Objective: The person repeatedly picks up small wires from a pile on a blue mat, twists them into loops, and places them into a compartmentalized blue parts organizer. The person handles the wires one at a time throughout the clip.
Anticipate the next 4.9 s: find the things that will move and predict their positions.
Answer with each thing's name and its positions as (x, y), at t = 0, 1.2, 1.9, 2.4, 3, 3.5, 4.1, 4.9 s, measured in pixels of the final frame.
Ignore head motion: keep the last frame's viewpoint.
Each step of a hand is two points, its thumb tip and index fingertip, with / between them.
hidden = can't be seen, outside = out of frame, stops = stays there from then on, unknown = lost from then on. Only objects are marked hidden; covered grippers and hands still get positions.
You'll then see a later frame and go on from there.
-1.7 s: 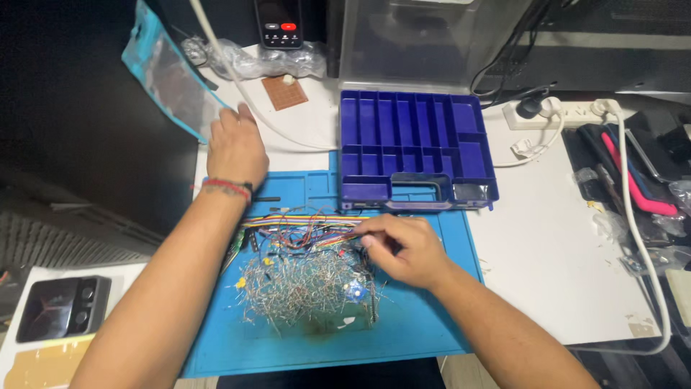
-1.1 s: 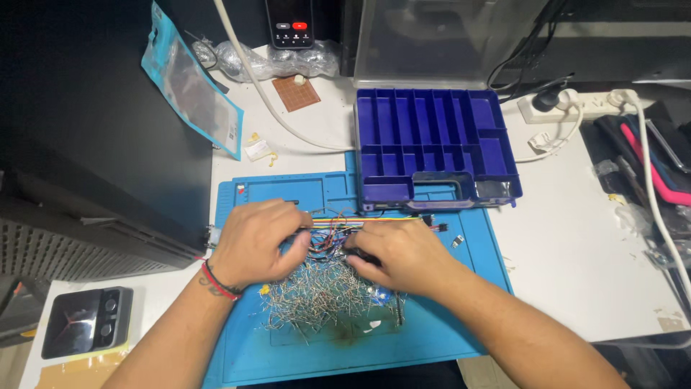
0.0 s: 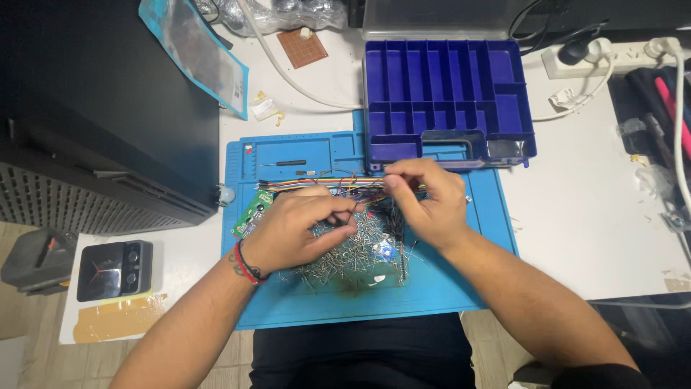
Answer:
short black wire: (367, 199) (367, 195) (343, 198) (350, 220) (354, 208) (354, 197) stops
left hand: (352, 225)/(358, 216) (348, 212)/(362, 211) (340, 199)/(356, 187) (343, 223)/(361, 220) (345, 219)/(349, 207) (344, 208)/(352, 203) (342, 205)/(349, 199) (342, 210)/(346, 202)
right hand: (388, 174)/(385, 171) (384, 212)/(386, 215) (352, 211)/(353, 212) (353, 217)/(350, 214) (364, 208)/(364, 207) (367, 194)/(364, 190) (357, 216)/(361, 191) (359, 199)/(357, 198)

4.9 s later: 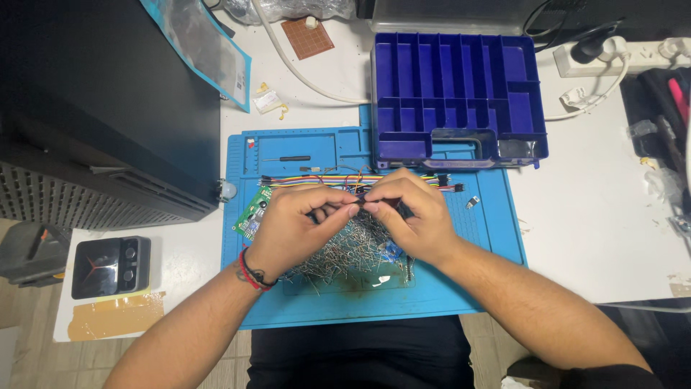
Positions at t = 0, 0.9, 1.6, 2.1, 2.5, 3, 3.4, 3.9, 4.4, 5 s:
short black wire: (361, 200) (362, 198) (355, 198) (356, 199) (357, 194) (423, 125) (411, 108) (408, 115) stops
left hand: (351, 210)/(355, 202) (353, 204)/(357, 200) (351, 207)/(350, 195) (355, 208)/(355, 194) (351, 196)/(356, 188) (346, 198)/(348, 172) (329, 183)/(328, 174) (308, 164)/(310, 164) (302, 164)/(306, 170) (306, 173)/(302, 178)
right hand: (368, 200)/(366, 198) (369, 201)/(372, 200) (355, 211)/(358, 188) (353, 216)/(357, 194) (372, 196)/(363, 192) (432, 124)/(427, 119) (428, 107)/(419, 100) (422, 117)/(415, 110) (438, 110)/(423, 104) (421, 142)/(413, 128)

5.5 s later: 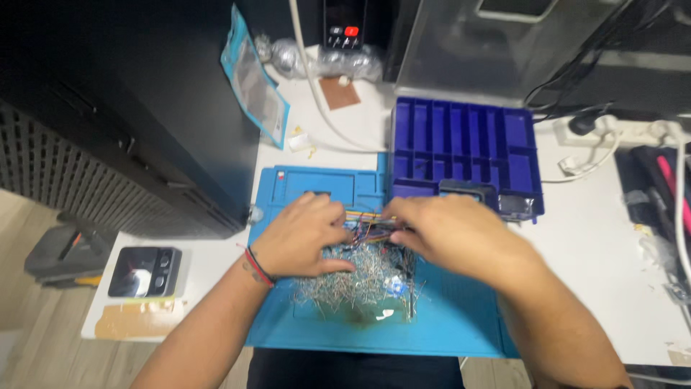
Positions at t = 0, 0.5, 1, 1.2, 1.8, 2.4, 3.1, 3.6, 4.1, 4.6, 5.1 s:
short blue wire: hidden hidden (372, 235) (380, 222) (426, 178) (436, 186) (406, 228) (371, 217) (398, 230) (394, 237) (381, 213)
left hand: (356, 268)/(337, 241) (351, 223)/(349, 219) (373, 229)/(381, 223) (383, 206)/(388, 197) (346, 223)/(361, 219) (358, 238)/(344, 237) (386, 246)/(394, 243) (348, 203)/(361, 199) (385, 229)/(395, 224) (384, 252)/(390, 252) (380, 215)/(385, 209)
right hand: (401, 238)/(398, 222) (376, 237)/(367, 214) (370, 237)/(367, 227) (370, 241)/(370, 232) (418, 210)/(419, 208) (427, 205)/(430, 204) (420, 214)/(421, 212) (387, 229)/(384, 230) (412, 236)/(410, 237) (417, 212)/(413, 215) (387, 234)/(387, 235)

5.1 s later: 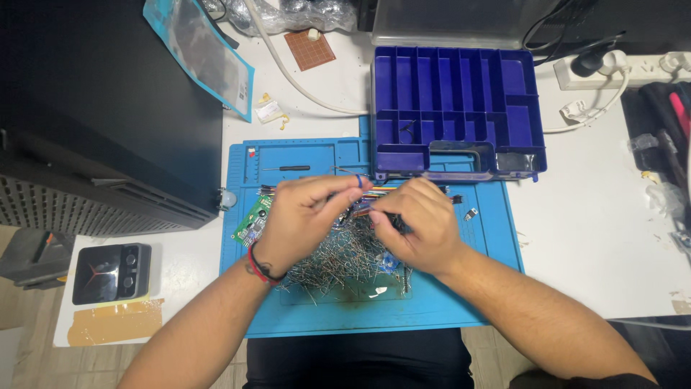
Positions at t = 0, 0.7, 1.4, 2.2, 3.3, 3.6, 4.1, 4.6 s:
short blue wire: (362, 188) (372, 209) (376, 204) (371, 198) (369, 204) (367, 205) (368, 200) (369, 198)
left hand: (360, 191)/(365, 183) (367, 215)/(375, 209) (363, 207)/(375, 203) (359, 198)/(367, 191) (363, 206)/(367, 196) (358, 207)/(365, 201) (362, 199)/(365, 187) (365, 202)/(364, 188)
right hand: (370, 212)/(371, 212) (375, 205)/(372, 204) (386, 192)/(387, 189) (382, 193)/(375, 197) (375, 201)/(376, 204) (374, 202)/(375, 205) (374, 203)/(382, 214) (369, 203)/(376, 200)

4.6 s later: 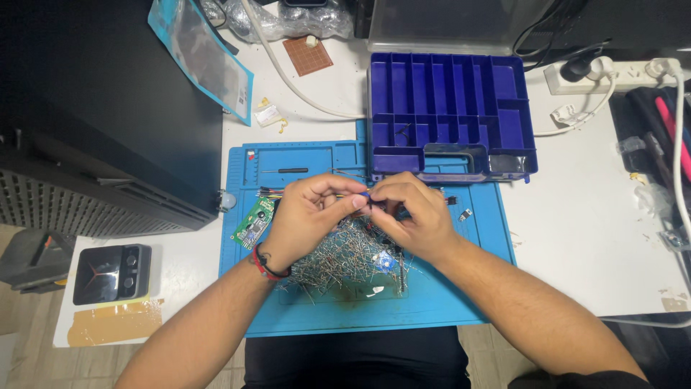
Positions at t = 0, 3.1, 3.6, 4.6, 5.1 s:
short blue wire: (367, 197) (401, 131) stops
left hand: (363, 201)/(362, 188) (307, 158)/(304, 140) (282, 171)/(307, 180) (355, 198)/(360, 184) (356, 194)/(361, 188)
right hand: (367, 202)/(374, 199) outside/(685, 366) (324, 278)/(312, 250) (368, 196)/(369, 195) (366, 194)/(372, 189)

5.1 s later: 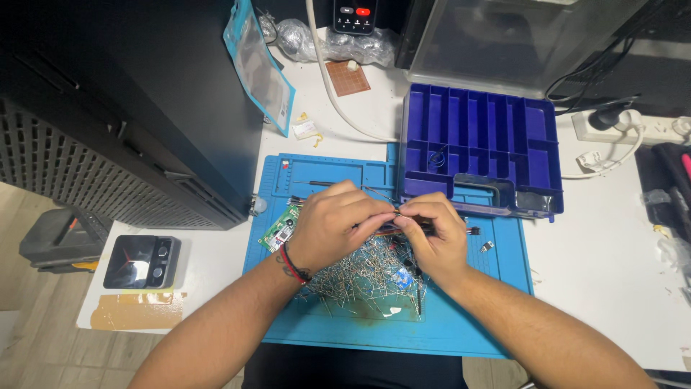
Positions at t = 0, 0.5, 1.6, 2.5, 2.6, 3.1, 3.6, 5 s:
thin dark wire: (396, 212) (394, 210) (399, 215) (393, 213) (393, 215) (397, 215) (397, 214) (399, 231)
left hand: (390, 214)/(396, 210) (387, 214)/(393, 209) (394, 221)/(401, 209) (386, 215)/(394, 213) (385, 216)/(392, 214) (392, 218)/(399, 214) (391, 216)/(400, 212) (395, 230)/(404, 226)
right hand: (397, 215)/(402, 211) (400, 212)/(397, 213) (405, 215)/(408, 216) (398, 214)/(396, 211) (399, 215)/(397, 212) (401, 215)/(401, 212) (400, 218)/(402, 216) (399, 229)/(405, 230)

